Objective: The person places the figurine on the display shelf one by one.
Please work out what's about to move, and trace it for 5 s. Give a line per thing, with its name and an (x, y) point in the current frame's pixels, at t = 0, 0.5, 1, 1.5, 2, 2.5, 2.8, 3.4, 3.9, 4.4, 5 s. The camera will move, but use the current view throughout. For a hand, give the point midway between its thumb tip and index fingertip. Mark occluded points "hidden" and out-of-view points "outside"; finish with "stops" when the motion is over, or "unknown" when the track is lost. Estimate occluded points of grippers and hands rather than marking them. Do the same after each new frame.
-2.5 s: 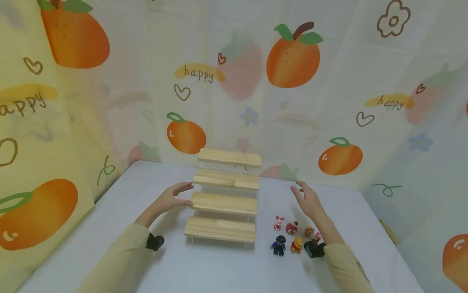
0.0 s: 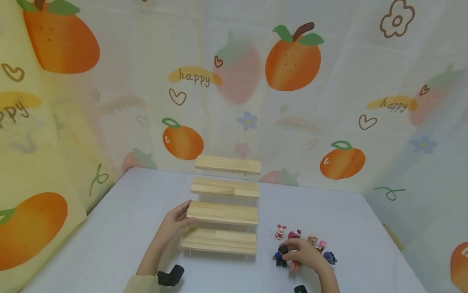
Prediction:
blue and black minifigure: (282, 256) (281, 256) (282, 252) (280, 238) (271, 225) (267, 203) (262, 193) (248, 178) (232, 164) (215, 156) (206, 154)
right hand: (275, 250) (275, 250) (277, 244) (275, 230) (267, 219) (265, 196) (261, 187) (244, 171) (229, 158) (212, 151) (203, 149)

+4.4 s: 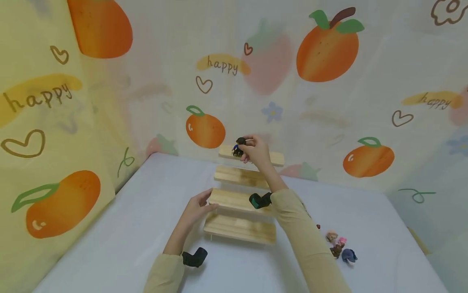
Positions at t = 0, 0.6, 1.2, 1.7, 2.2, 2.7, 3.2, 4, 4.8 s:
blue and black minifigure: (239, 147) (230, 145) stops
right hand: (236, 141) (227, 139) (225, 138) (228, 139) (229, 141) (246, 146) (274, 158) (322, 195) (321, 224)

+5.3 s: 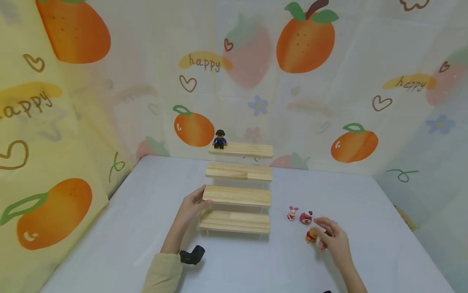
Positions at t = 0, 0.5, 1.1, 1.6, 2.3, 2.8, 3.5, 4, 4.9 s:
Winnie the Pooh figurine: (312, 236) (312, 235) (311, 234) (311, 234) (309, 232) (310, 224) (304, 206) (299, 196) (293, 185)
right hand: (309, 222) (305, 227) (307, 229) (305, 230) (305, 227) (306, 219) (298, 200) (293, 190) (291, 181)

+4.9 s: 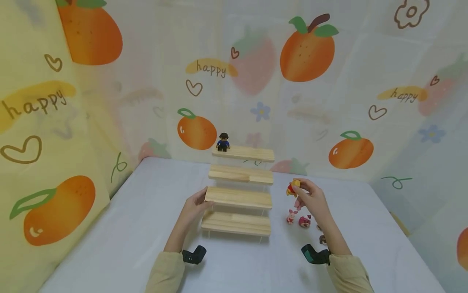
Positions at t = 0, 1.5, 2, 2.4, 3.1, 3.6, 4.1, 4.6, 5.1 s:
Winnie the Pooh figurine: (293, 188) (267, 156) (257, 146) (251, 146) (242, 145) (238, 146) stops
right hand: (291, 184) (260, 153) (250, 140) (245, 140) (235, 139) (231, 139) (232, 141) (230, 145) (233, 145)

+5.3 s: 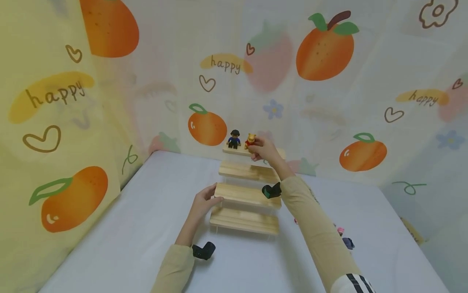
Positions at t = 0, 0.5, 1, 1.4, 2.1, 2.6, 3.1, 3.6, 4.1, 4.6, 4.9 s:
right hand: (245, 142) (252, 144) (258, 150) (265, 153) (279, 161) (297, 174) (319, 195) (333, 217) (335, 228) (333, 233) (333, 236)

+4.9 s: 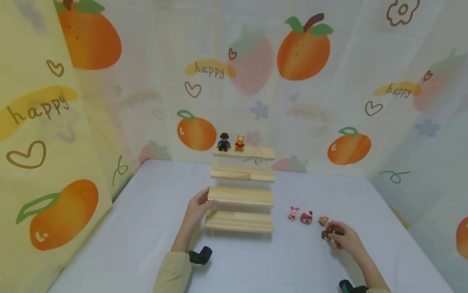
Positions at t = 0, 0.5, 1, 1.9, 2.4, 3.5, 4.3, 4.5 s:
dark brown chipmunk figurine: (328, 233) (327, 232) (324, 232) (320, 213) (312, 207) (300, 194) (300, 186) (300, 181)
right hand: (324, 229) (322, 229) (319, 226) (313, 208) (307, 201) (294, 188) (296, 181) (295, 176)

